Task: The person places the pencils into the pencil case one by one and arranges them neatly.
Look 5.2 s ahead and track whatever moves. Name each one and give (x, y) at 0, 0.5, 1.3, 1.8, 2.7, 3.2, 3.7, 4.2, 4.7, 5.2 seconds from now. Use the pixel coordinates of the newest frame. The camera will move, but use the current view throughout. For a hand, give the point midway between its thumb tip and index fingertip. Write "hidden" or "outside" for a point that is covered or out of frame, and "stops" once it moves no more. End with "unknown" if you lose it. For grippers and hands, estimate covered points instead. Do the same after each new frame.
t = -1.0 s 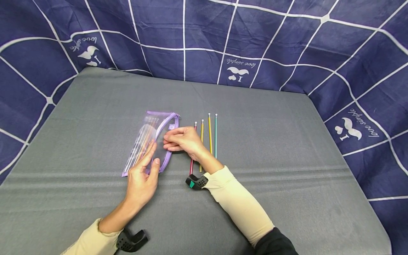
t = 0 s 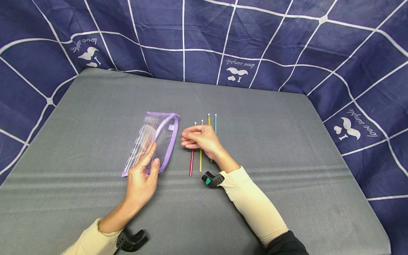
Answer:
teal pencil: (215, 136) (215, 136) (215, 136) (215, 138) (218, 137) (218, 135) (212, 134) (206, 134) (196, 134) (185, 132)
right hand: (179, 135) (196, 129) (215, 130) (213, 134) (216, 133) (216, 131) (211, 130) (205, 131) (195, 131) (184, 129)

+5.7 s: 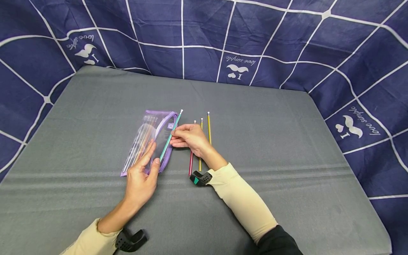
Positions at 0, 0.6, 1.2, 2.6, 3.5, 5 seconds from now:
teal pencil: (171, 137) (165, 139) (158, 139) hidden hidden hidden
right hand: (168, 134) (162, 137) (156, 138) (175, 134) (195, 130) (206, 133)

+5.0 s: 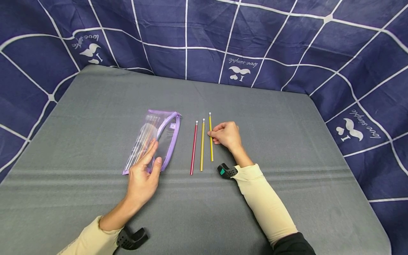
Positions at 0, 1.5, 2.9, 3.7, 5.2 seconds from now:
yellow pencil: (211, 137) (212, 137) (184, 136) (174, 136) (159, 139)
right hand: (208, 133) (210, 132) (182, 132) (171, 132) (161, 137)

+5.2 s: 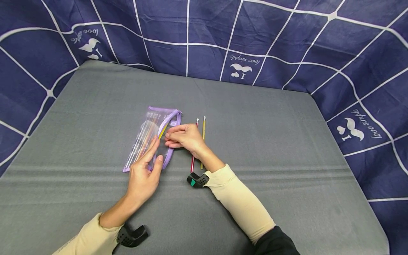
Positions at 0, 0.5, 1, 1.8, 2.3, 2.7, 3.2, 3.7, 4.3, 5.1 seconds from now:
right hand: (162, 135) (172, 132) (188, 130) (200, 131) (200, 136) (200, 137) (201, 137) (202, 137) (203, 136) (198, 132)

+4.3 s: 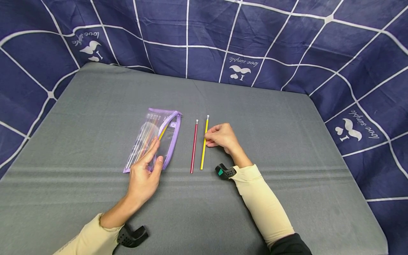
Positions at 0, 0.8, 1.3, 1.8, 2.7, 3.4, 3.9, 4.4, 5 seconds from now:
yellow pencil: (205, 142) (199, 139) (194, 134) (181, 133) (170, 138) (162, 137) stops
right hand: (203, 137) (198, 133) (192, 129) (180, 127) (166, 135) (163, 134) (170, 133) (181, 133) (191, 134)

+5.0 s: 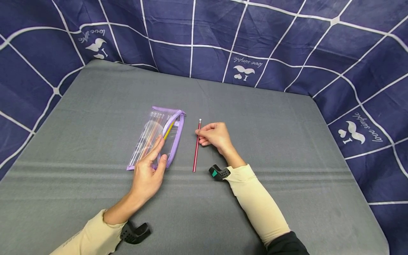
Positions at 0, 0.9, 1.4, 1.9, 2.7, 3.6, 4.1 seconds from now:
red pencil: (197, 146) (197, 146) (197, 145) (198, 145) (196, 137) (180, 134) (173, 138)
right hand: (194, 133) (193, 139) (195, 138) (195, 138) (194, 130) (179, 127) (169, 133)

